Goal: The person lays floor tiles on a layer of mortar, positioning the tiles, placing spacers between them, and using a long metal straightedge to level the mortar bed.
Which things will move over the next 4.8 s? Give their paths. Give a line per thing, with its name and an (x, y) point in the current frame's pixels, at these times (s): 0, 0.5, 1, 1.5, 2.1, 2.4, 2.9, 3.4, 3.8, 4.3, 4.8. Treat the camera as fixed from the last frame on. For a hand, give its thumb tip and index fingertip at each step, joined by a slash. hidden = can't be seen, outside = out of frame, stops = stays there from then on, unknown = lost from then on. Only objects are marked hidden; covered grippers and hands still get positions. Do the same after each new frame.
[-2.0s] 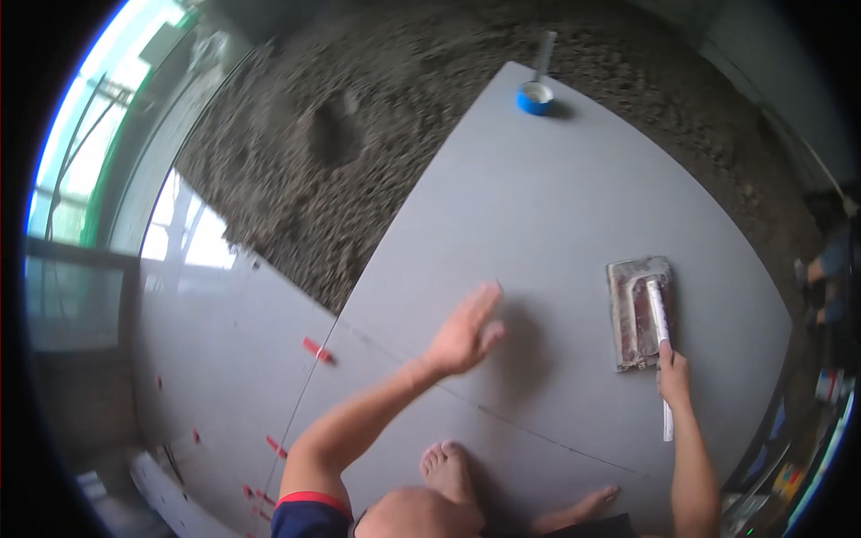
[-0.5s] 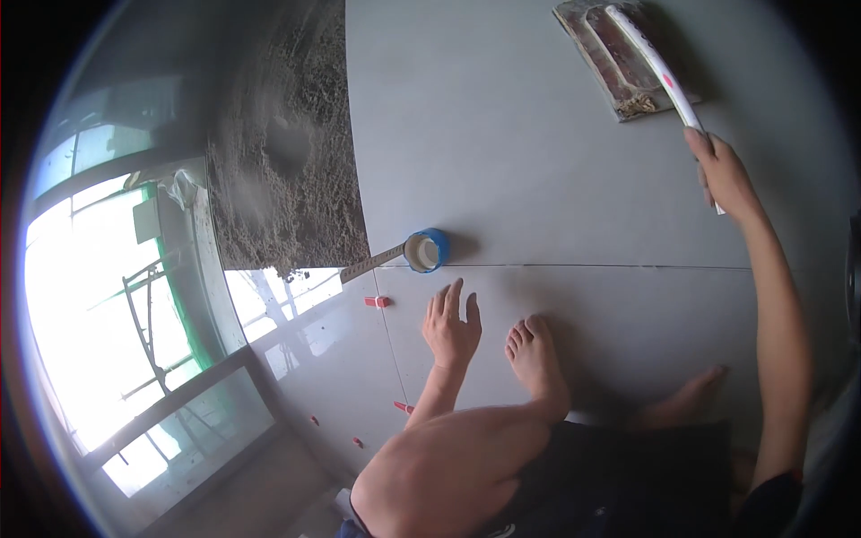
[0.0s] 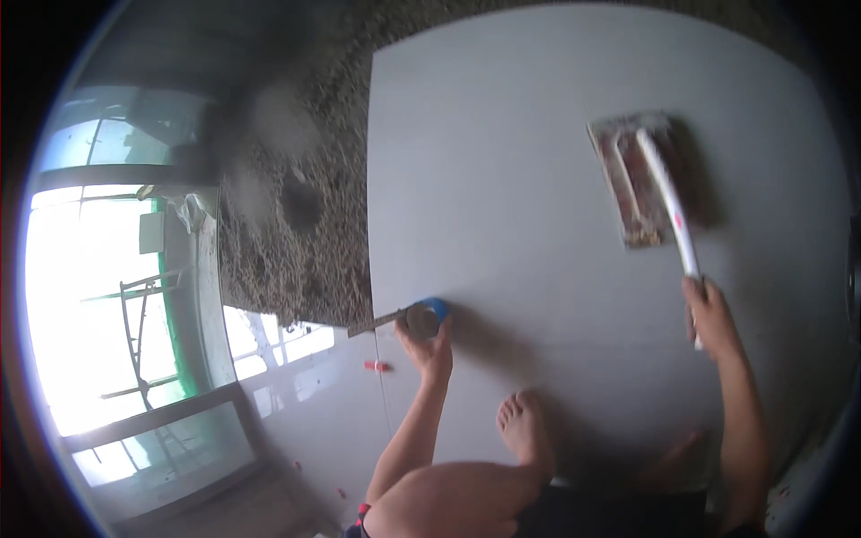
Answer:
tile beating paddle with white handle: (644, 179) (641, 180) (640, 167) outside (682, 31) outside hidden hidden (822, 227) (842, 185) hidden
blue cup gauge with metal ruler: (426, 317) (407, 104) (423, 48) stops
left hand: (447, 316)/(406, 309) (430, 98)/(380, 104) (446, 88)/(402, 97) (476, 119)/(434, 116) (478, 123)/(438, 119) (456, 126)/(416, 120) (511, 101)/(475, 84) (544, 88)/(509, 71) (561, 85)/(524, 70) unknown
right hand: (686, 279)/(687, 299) (676, 254)/(680, 277) (658, 232)/(661, 256) outside/(652, 30) (712, 68)/(720, 99) (758, 36)/(755, 72) unknown

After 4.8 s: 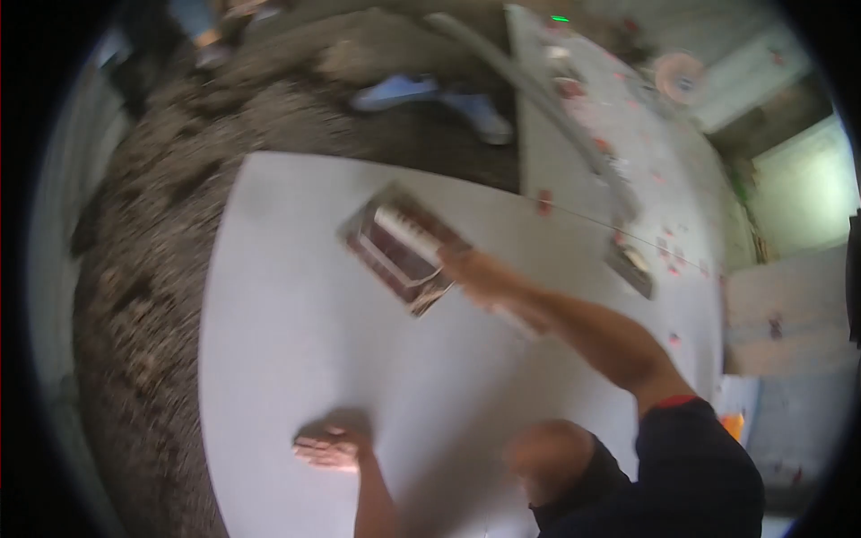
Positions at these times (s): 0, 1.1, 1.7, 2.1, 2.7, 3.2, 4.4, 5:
tile beating paddle with white handle: (404, 246) (193, 240) (309, 367) (317, 415) (331, 464) (394, 493) (303, 399) (197, 471)
left hand: (325, 426)/(298, 440) (352, 409)/(317, 428) (324, 502)/(296, 512) (320, 510)/(290, 522) (498, 474)/(457, 473) outside (280, 511)/outside (299, 505)/(310, 533)
right hand: (440, 254)/(457, 287) (243, 214)/(290, 245) (338, 372)/(373, 358) (380, 427)/(406, 410) (341, 447)/(386, 441) (434, 488)/(467, 470) (326, 385)/(370, 383) (238, 484)/(256, 459)

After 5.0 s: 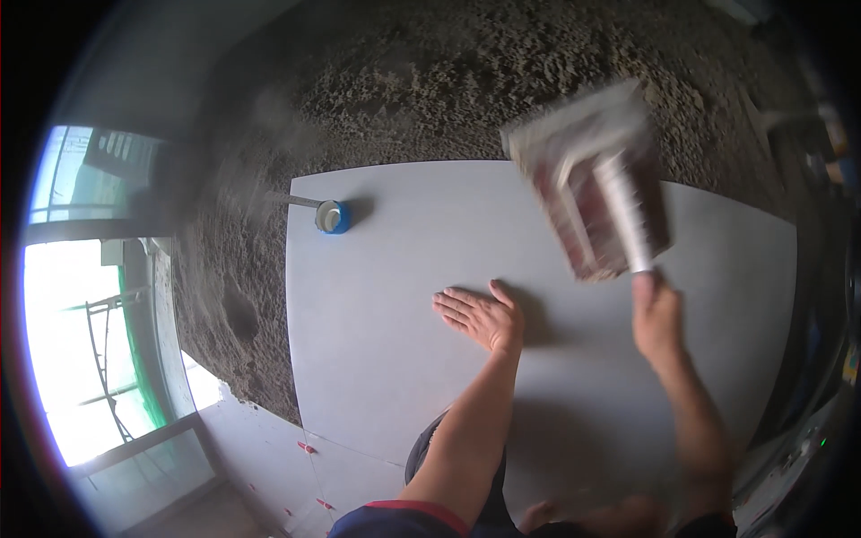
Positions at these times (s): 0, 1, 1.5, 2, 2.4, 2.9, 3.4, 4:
tile beating paddle with white handle: (596, 182) (460, 196) (445, 222) (444, 221) (562, 237) (658, 335) (638, 341) (639, 333)
blue cup gauge with metal ruler: (332, 217) (332, 217) (332, 217) (332, 217) (332, 217) (343, 217) (761, 229) (766, 236)
right hand: (637, 274)/(641, 285) (516, 214)/(545, 255) (473, 232)/(508, 247) (473, 231)/(507, 240) (596, 264)/(615, 284) (671, 380)/(666, 388) (644, 374)/(633, 391) (644, 382)/(622, 395)

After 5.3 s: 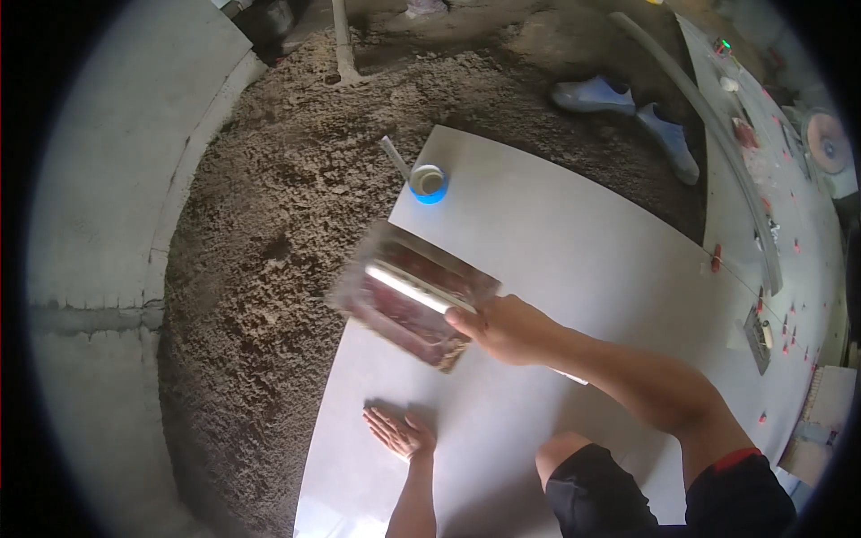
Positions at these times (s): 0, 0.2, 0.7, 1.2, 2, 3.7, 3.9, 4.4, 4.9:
tile beating paddle with white handle: (416, 295) (439, 251) (552, 253) (643, 280) (364, 272) (312, 532) (323, 528) (326, 490) (337, 482)
right hand: (454, 319)/(474, 333) (503, 306)/(516, 306) (580, 278)/(582, 300) (672, 299)/(659, 338) (459, 349)/(480, 333) (329, 534)/(342, 519) (323, 529)/(343, 514) (326, 496)/(341, 469) (336, 475)/(359, 465)

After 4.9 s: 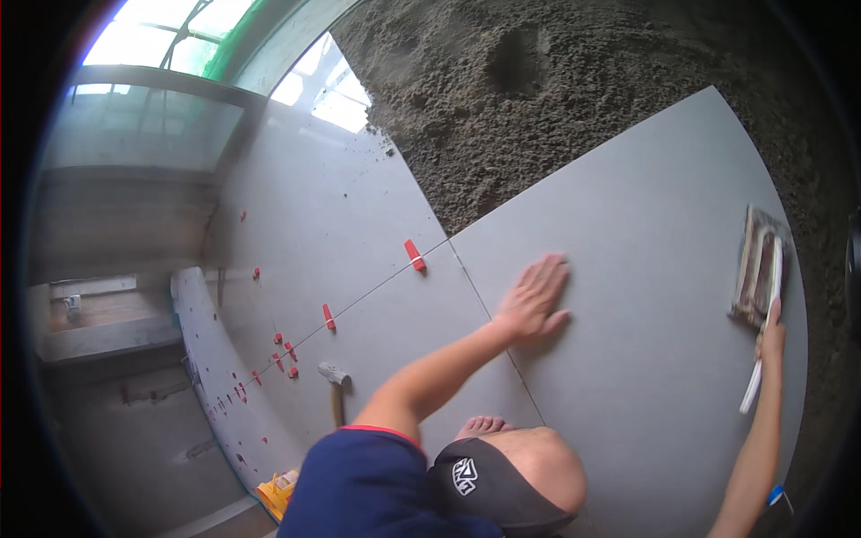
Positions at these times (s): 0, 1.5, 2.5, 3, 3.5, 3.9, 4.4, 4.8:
tile beating paddle with white handle: (761, 269) (670, 290) (670, 290) (670, 290) (670, 290) (670, 290) (670, 290) (691, 341)
left hand: (568, 313)/(563, 267) (525, 361)/(538, 333) (575, 490)/(579, 484) (591, 504)/(598, 498) (600, 518)/(610, 517) (658, 463)/(661, 459) (668, 320)/(678, 293) (672, 424)/(691, 396)
right hand: (777, 298)/(768, 334) (683, 390)/(671, 412) outside outside outside outside outside (671, 481)/(648, 463)

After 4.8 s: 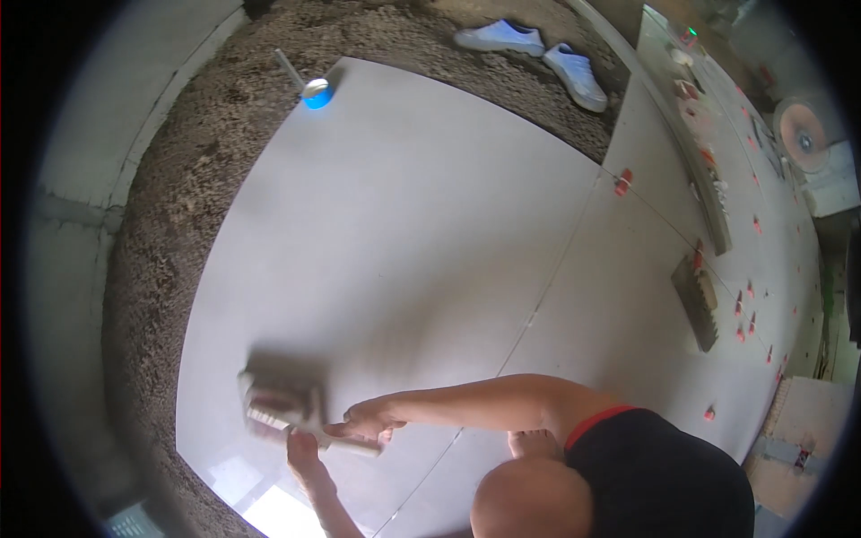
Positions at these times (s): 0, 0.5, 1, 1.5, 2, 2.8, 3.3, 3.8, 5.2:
tile beating paddle with white handle: (284, 405) (251, 131) (309, 93) (413, 183) (531, 213) (400, 213) stops
left hand: (309, 439)/(288, 426) (386, 409)/(327, 422) unknown
right hand: (330, 424)/(355, 427) (300, 185)/(328, 200) (353, 121)/(375, 148) (477, 217)/(492, 250) (560, 228)/(560, 264) (590, 182)/(605, 186) (606, 186)/(638, 160) (539, 256)/(561, 214) (520, 488)/(546, 461)

